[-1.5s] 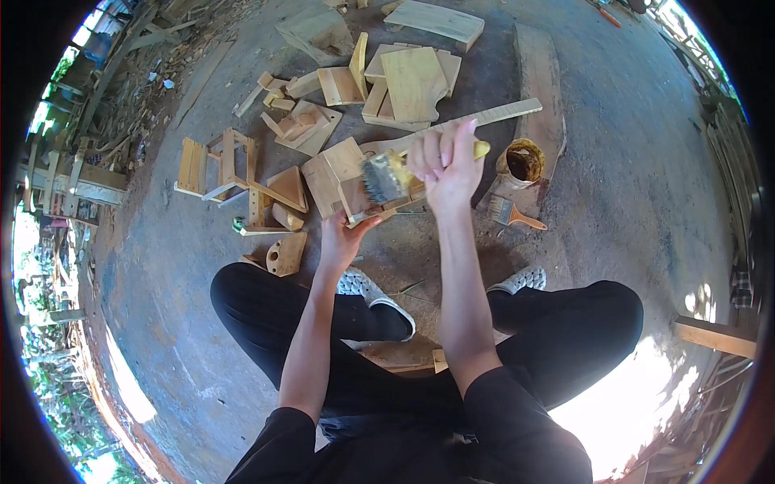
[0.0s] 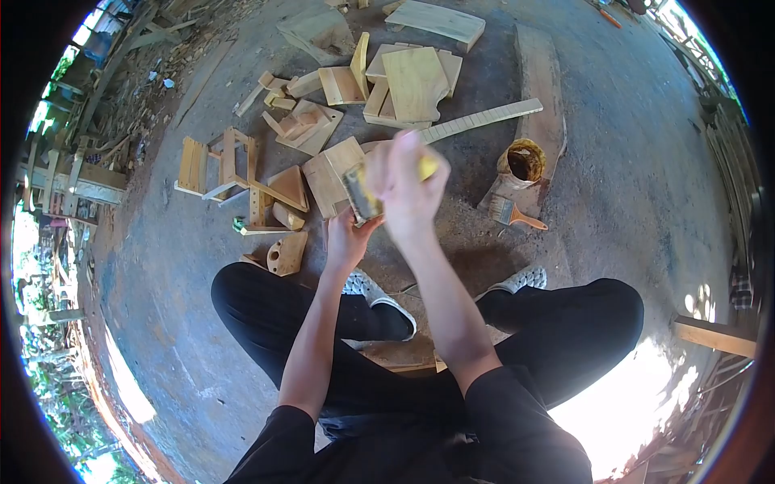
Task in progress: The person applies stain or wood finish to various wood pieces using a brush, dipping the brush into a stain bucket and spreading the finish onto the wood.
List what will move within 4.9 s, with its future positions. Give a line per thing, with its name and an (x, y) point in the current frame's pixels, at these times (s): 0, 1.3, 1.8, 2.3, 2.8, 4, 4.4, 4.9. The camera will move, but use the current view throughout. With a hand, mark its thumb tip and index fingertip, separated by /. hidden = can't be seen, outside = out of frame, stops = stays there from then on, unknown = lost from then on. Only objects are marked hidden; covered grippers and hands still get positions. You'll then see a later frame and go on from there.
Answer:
yellow-handled paintbrush: (373, 188) (420, 172) (401, 174) (400, 178) (415, 170) (496, 168) (494, 145) (385, 142)
small slatted wooden stool with two block legs: (371, 203) (379, 196) (369, 192) (369, 192) (370, 189) (372, 176) (352, 194) (342, 202)
left hand: (378, 217)/(372, 208) (392, 214)/(382, 206) (379, 211)/(371, 204) (385, 210)/(373, 203) (383, 208)/(371, 201) (370, 192)/(355, 190) (366, 193)/(354, 184) (335, 212)/(325, 207)
right hand: (403, 132)/(392, 184) (485, 114)/(456, 161) (469, 116)/(442, 163) (458, 114)/(438, 161) (488, 116)/(460, 156) (552, 120)/(526, 154) (556, 127)/(515, 140) (394, 127)/(399, 136)

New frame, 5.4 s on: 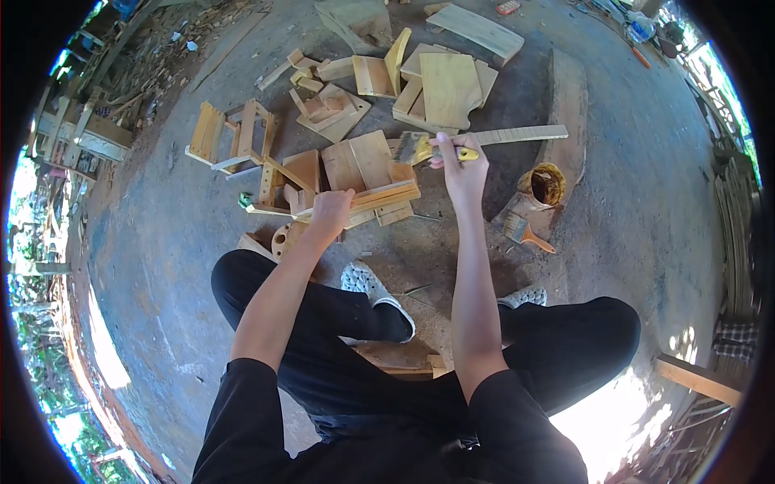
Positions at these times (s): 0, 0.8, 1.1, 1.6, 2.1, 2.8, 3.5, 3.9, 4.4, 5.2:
yellow-handled paintbrush: (427, 149) (461, 175) (446, 184) (441, 185) (445, 186) (411, 138) (404, 151) (401, 151) (397, 152) (417, 154)
small slatted wooden stool with two block legs: (361, 200) (367, 203) (363, 204) (358, 206) (349, 210) (356, 169) (355, 176) (360, 175) (358, 171) (356, 165)
left hand: (354, 203)/(348, 199) (360, 210)/(359, 208) (362, 208)/(358, 205) (362, 215)/(356, 206) (315, 225)/(307, 192) (321, 191)/(306, 149) (332, 195)/(312, 154) (337, 194)/(318, 155) unknown
right hand: (442, 134)/(443, 147) (458, 155)/(462, 166) (453, 168)/(458, 177) (447, 172)/(454, 183) (454, 169)/(459, 179) (434, 136)/(439, 138) (432, 139)/(432, 144) (428, 135)/(433, 142) (426, 137)/(431, 143) (440, 142)/(441, 147)

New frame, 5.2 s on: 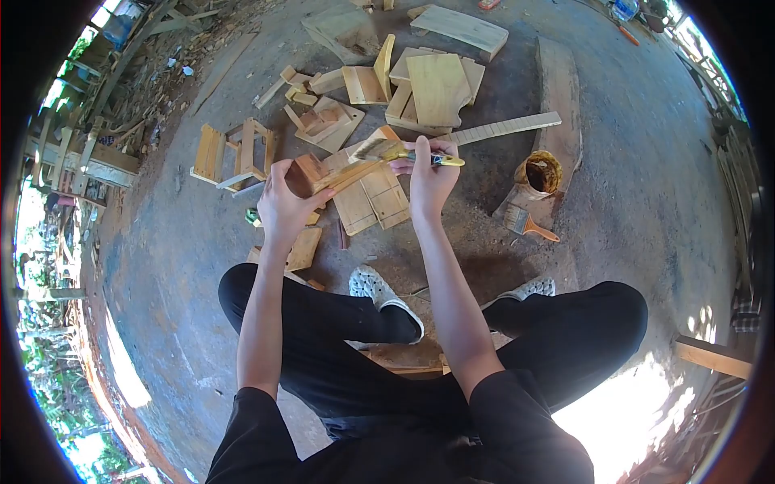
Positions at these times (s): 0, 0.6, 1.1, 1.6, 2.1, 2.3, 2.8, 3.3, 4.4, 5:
yellow-handled paintbrush: (401, 154) (410, 163) (397, 164) (427, 152) (365, 160) (365, 163) (347, 172) (390, 161) (405, 157) (423, 151)
right hand: (422, 139)/(424, 145) (429, 152)/(432, 158) (412, 151)/(417, 157) (438, 143)/(439, 150) (382, 142)/(389, 151) (387, 144)/(393, 153) (360, 148)/(370, 165) (401, 148)/(406, 159) (427, 144)/(431, 151) (434, 137)/(437, 147)

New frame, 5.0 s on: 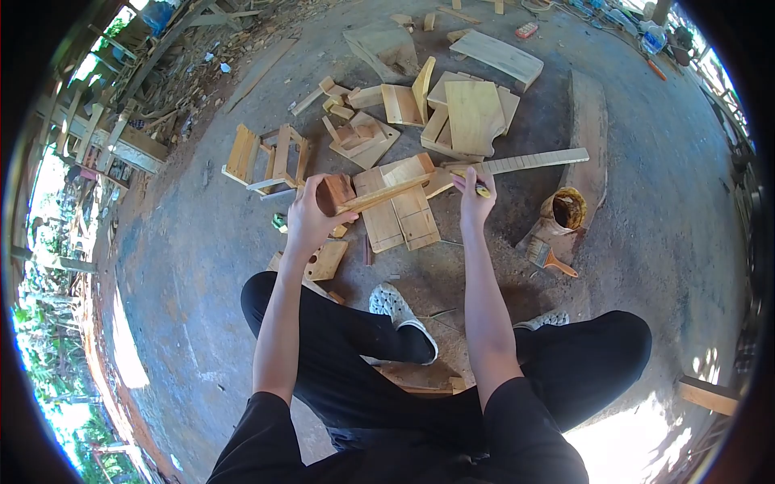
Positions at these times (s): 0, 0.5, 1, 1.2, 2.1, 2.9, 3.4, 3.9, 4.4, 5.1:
yellow-handled paintbrush: (458, 179) (396, 189) (466, 166) (473, 159) (482, 185) (572, 207) (463, 182) (439, 183) (453, 185) (464, 163)
small slatted wooden stool with two block legs: (378, 189) (376, 189) (298, 183) (272, 155) (402, 153) (425, 209) (411, 193) stops
left hand: (355, 214)/(326, 178) (356, 209)/(326, 175) (274, 171)/(242, 172) (204, 178)/(215, 188) (354, 192)/(381, 194) (373, 226)/(383, 233) (359, 209)/(388, 224) (364, 210)/(389, 220) (358, 216)/(387, 226) (354, 221)/(387, 233)
right hand: (470, 167)/(472, 177) (417, 171)/(417, 184) (497, 156)/(492, 155) (515, 158)/(504, 156) (497, 165)/(492, 170) (577, 203)/(578, 207) (493, 163)/(484, 170) (462, 164)/(457, 171) (476, 173)/(475, 181) (474, 155)/(475, 161)

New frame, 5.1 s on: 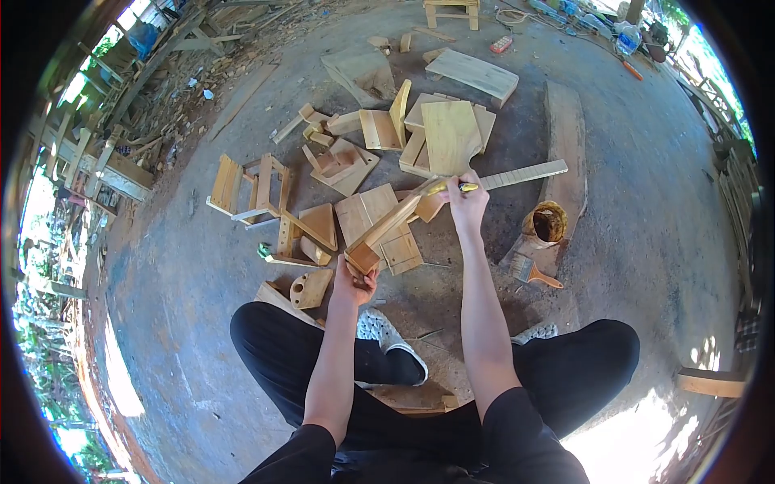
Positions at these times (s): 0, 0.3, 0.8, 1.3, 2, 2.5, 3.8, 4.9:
yellow-handled paintbrush: (441, 188) (443, 189) (460, 192) (475, 198) (446, 193) (456, 189) (552, 218) (443, 190)
small slatted wooden stool with two block legs: (394, 221) (394, 221) (396, 221) (400, 224) (394, 217) (389, 217) (388, 228) (365, 238)
left hand: (337, 250)/(370, 260) (335, 249)/(369, 259) (337, 249)/(368, 258) (342, 246)/(371, 255) (340, 241)/(374, 253) (370, 268)/(336, 249) (345, 226)/(335, 240) (314, 224)/(306, 230)
right hand: (450, 179)/(451, 185) (456, 177)/(457, 183) (477, 184)/(474, 185) (492, 186)/(493, 189) (442, 196)/(446, 192) (451, 184)/(456, 183) (548, 212)/(550, 215) (465, 178)/(463, 185)

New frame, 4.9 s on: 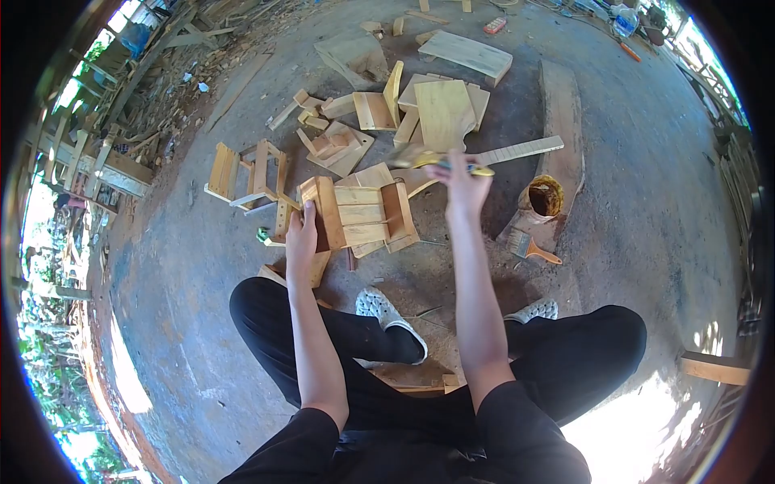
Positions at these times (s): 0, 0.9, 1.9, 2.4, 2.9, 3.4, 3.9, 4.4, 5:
yellow-handled paintbrush: (432, 161) (379, 225) (373, 189) (389, 222) (374, 186) (377, 197) (398, 233) (384, 221) (371, 179)
left hand: (308, 201)/(301, 209) (304, 208)/(306, 217) (322, 206)/(319, 217) (318, 209)/(317, 222) (325, 208)/(323, 218) stops
right hand: (454, 149)/(453, 156) (392, 203)/(396, 208) (396, 172)/(400, 179) (398, 195)/(408, 200) (389, 173)/(400, 184) (393, 181)/(401, 188) (396, 210)/(409, 212) (392, 184)/(399, 195) (390, 160)/(394, 170)

